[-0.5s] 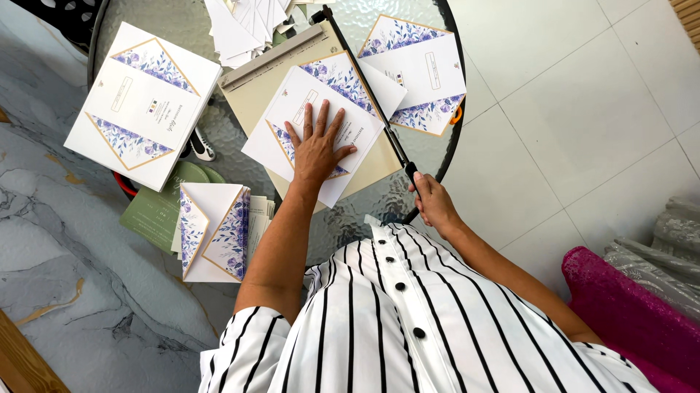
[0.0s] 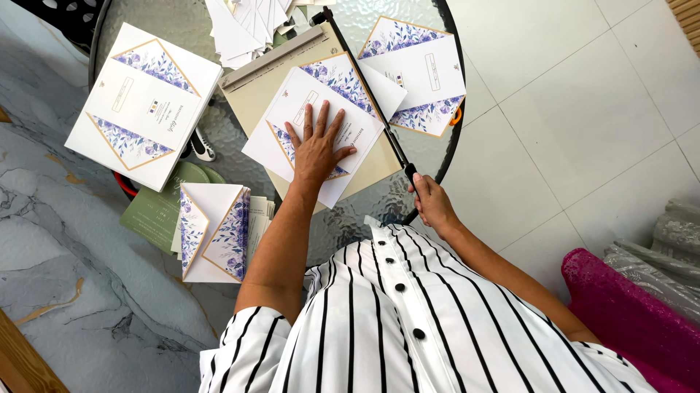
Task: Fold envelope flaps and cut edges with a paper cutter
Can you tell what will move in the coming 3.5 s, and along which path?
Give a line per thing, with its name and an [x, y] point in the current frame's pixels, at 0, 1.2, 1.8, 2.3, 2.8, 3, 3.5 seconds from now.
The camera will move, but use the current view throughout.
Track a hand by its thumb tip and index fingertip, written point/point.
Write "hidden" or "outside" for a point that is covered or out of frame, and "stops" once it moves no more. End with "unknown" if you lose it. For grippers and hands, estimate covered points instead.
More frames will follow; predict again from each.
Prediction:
floral envelope sheet with untrimmed white corners: [314, 129] [302, 154] [286, 177] [258, 196] stops
trimmed floral envelope sheet: [415, 75] [415, 75] [414, 21] [374, 57] [298, 148] [264, 168] [202, 208]
black paper cutter blade arm: [374, 108] [362, 127] stops
left hand: [356, 148]/[343, 111] [344, 166]/[328, 133] [334, 165]/[322, 140] [267, 139]/[253, 122] [234, 178]/[208, 160] [201, 193]/[166, 172] [157, 231]/[126, 227]
right hand: [417, 174]/[409, 192] [443, 147]/[434, 163] [455, 85]/[457, 95] [429, 110]/[428, 118] [376, 173]/[376, 177] [354, 195]/[350, 197] [420, 173]/[420, 175]

